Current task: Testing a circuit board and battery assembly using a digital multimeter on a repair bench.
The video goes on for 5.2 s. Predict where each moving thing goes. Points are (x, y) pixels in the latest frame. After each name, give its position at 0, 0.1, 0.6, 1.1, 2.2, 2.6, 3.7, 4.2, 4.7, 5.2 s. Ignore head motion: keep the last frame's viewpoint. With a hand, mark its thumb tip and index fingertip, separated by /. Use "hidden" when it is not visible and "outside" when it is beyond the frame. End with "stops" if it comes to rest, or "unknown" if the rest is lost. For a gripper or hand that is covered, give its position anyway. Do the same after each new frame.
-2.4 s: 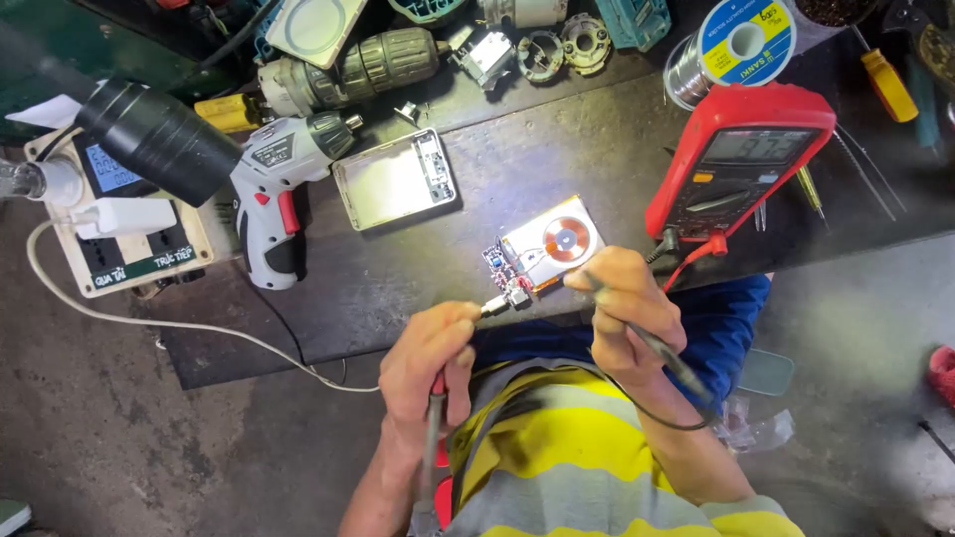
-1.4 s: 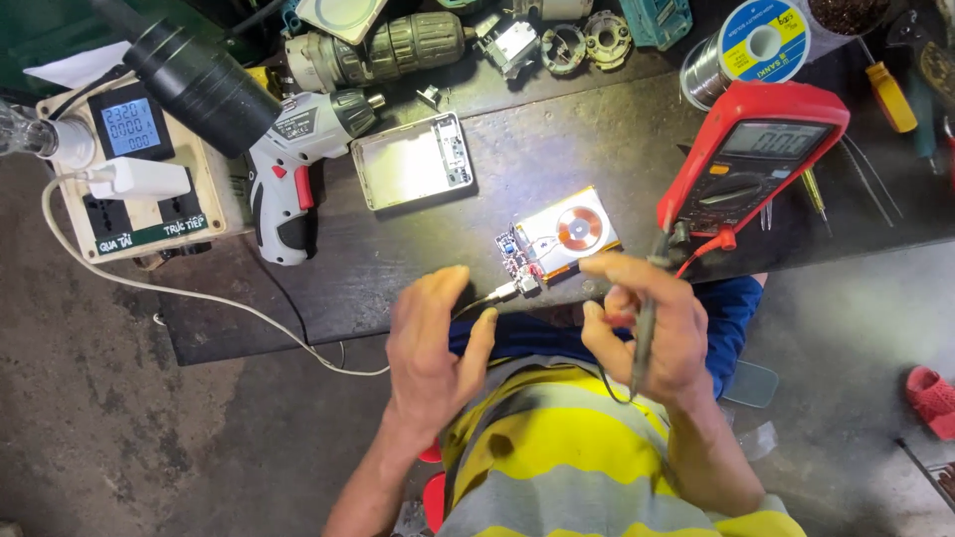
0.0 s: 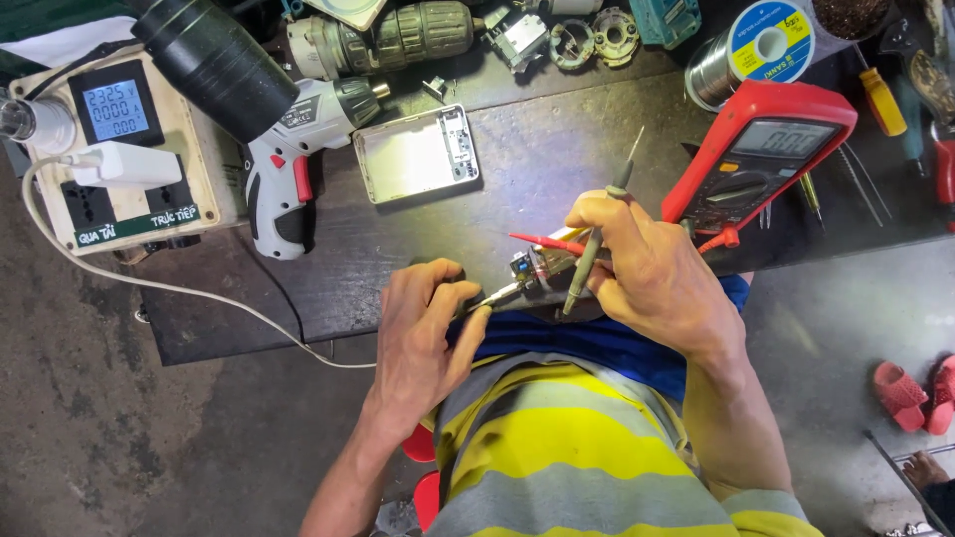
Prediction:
circuit board and battery assembly: (554, 257) (551, 263) (547, 239) stops
red multimeter probe: (564, 246) (559, 251) (556, 259) (561, 271) (567, 357) (502, 386) (367, 316) (378, 313) (386, 307) (393, 319)
black multimeter probe: (598, 236) (599, 240) (601, 260) (602, 274) (615, 376) (589, 399) (634, 312) (631, 314) (625, 316) (621, 318)
left hand: (484, 311)/(474, 296) (479, 312)/(471, 308) (448, 303)/(450, 299) (441, 294)/(439, 293) (493, 350)/(485, 339) (502, 375)/(489, 340) (431, 273)/(436, 253) (457, 276)/(457, 256) stops
right hand: (594, 262)/(571, 220) (584, 259)/(573, 228) (560, 252)/(574, 252) (560, 269)/(583, 269) (557, 370)/(578, 360) (550, 417)/(547, 384) (585, 304)/(580, 296) (582, 307)/(578, 299) (573, 310)/(571, 300) (566, 311)/(565, 300)

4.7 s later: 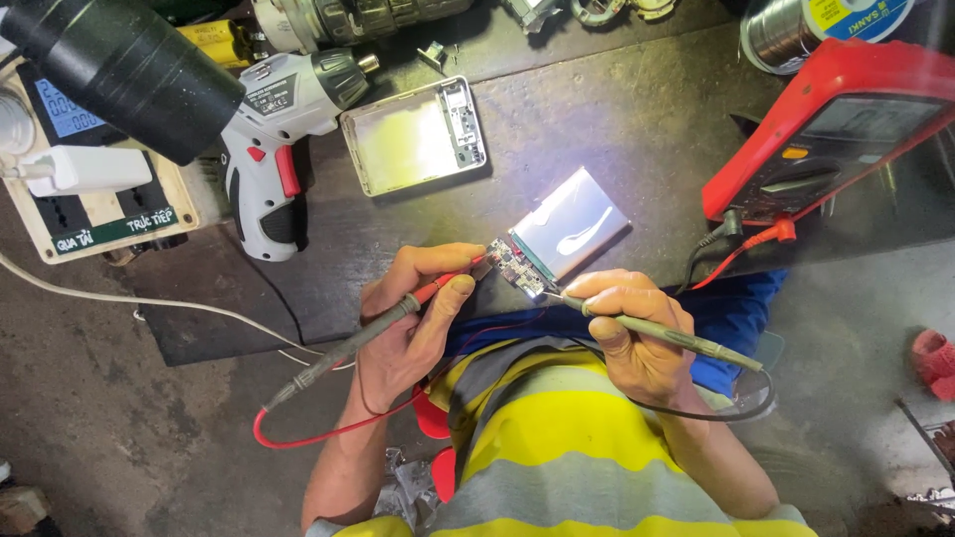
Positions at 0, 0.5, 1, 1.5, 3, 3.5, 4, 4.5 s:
red multimeter probe: (384, 322) (392, 335) (392, 337) (393, 341) (419, 348) (425, 337) (427, 339) (414, 344)
black multimeter probe: (657, 330) (652, 331) (642, 334) stops
left hand: (463, 278)/(463, 255) (469, 282)/(466, 258) (472, 283)/(464, 264) (472, 285)/(465, 268) (485, 279)/(483, 268) (487, 274)/(491, 270) (493, 278)/(496, 271) (486, 276)/(479, 268)
right hand: (596, 322)/(593, 307) (588, 323)/(587, 307) (577, 322)/(580, 304) (574, 324)/(577, 304) (569, 327)/(573, 306) (580, 329)/(582, 304) (583, 329)/(588, 305) (573, 326)/(572, 303)

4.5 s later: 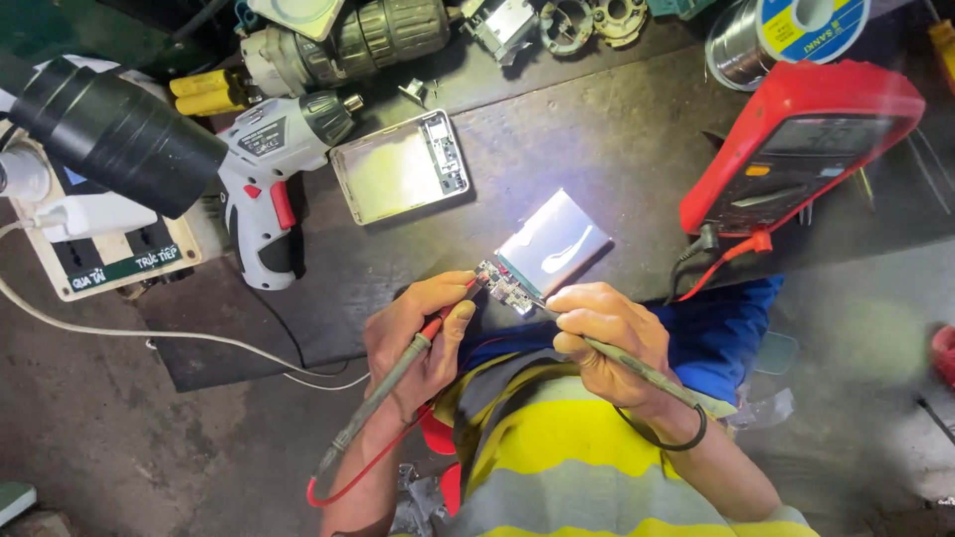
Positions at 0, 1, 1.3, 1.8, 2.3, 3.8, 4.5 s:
red multimeter probe: (401, 368) (402, 373) (402, 373) (400, 369) (399, 368) (386, 352) (386, 347)

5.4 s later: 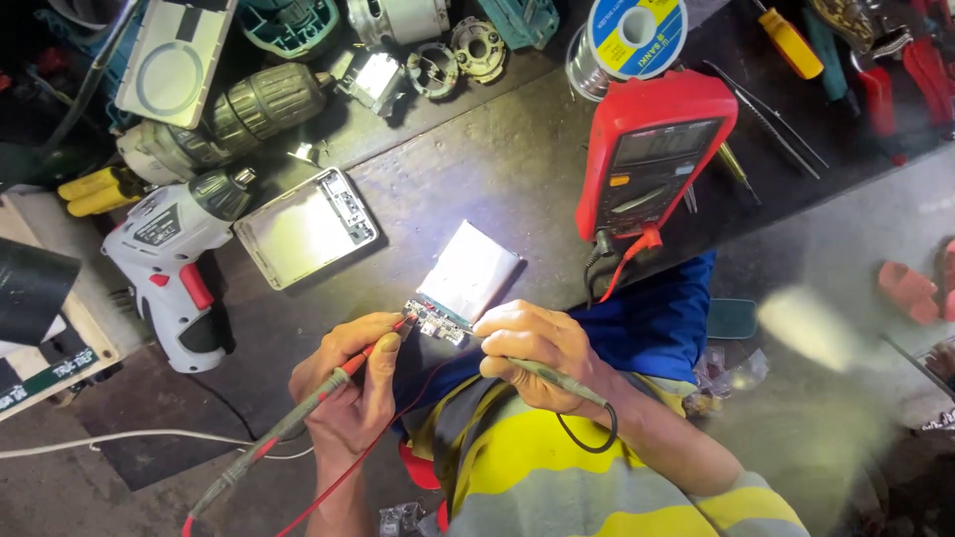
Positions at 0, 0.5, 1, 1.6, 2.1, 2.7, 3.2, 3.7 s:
red multimeter probe: (309, 404) (321, 414) (395, 440) (391, 442) (395, 439) (401, 432) stops
left hand: (384, 336)/(391, 328) (387, 343)/(390, 336) (423, 367)/(413, 352) (424, 360)/(412, 349) (424, 355)/(413, 345) (427, 356)/(414, 347) (426, 362)/(419, 347) (417, 364)/(415, 345)

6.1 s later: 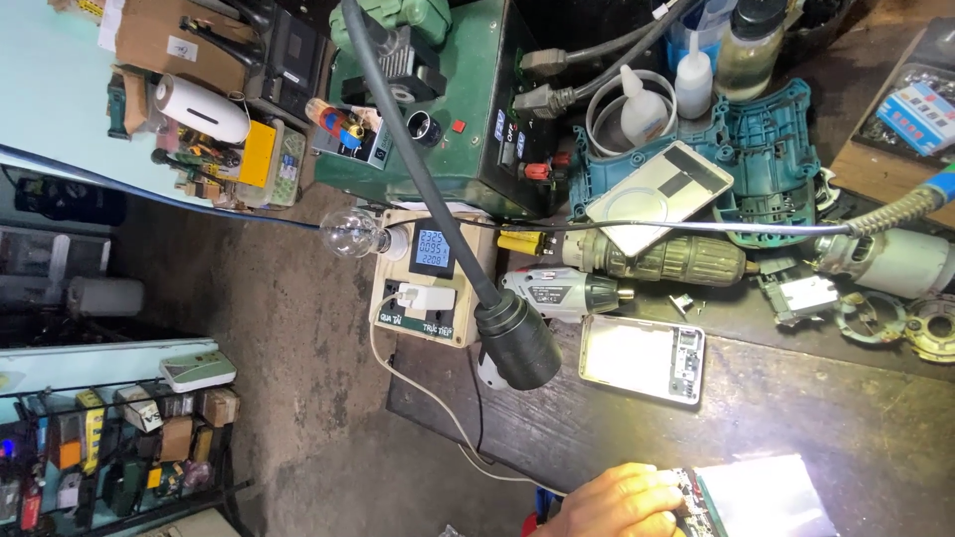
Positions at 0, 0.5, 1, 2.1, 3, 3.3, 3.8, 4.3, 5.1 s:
red multimeter probe: (670, 530) outside outside outside outside outside outside stops
left hand: outside/(670, 526) outside/(656, 515) (672, 532)/(660, 511) (666, 529)/(654, 516) outside/(663, 520) stops

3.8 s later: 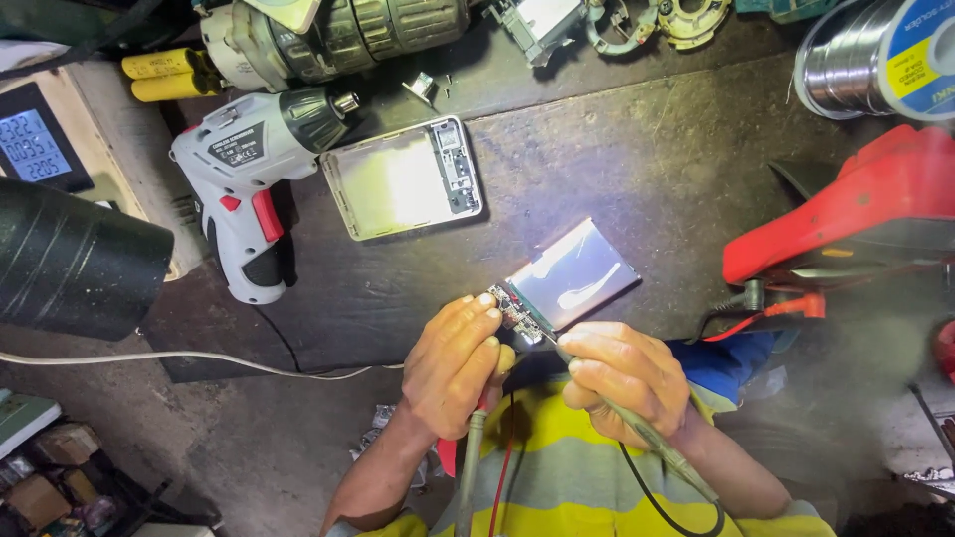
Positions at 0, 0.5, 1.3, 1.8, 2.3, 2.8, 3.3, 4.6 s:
black multimeter probe: (634, 421) (634, 419) (636, 423) (636, 420) (637, 427) (640, 423) (635, 422) (575, 337)
left hand: (504, 361)/(493, 344) (503, 364)/(493, 345) (498, 355)/(491, 342) (500, 356)/(490, 343) (502, 374)/(489, 346) (517, 361)/(504, 346) (493, 363)/(490, 347) (494, 376)/(491, 365)
right hand: (572, 394)/(578, 366) (574, 393)/(579, 365) (574, 394)/(580, 366) (571, 394)/(578, 365) (568, 394)/(581, 368) (579, 387)/(590, 370) (568, 395)/(578, 365) (595, 370)/(579, 344)

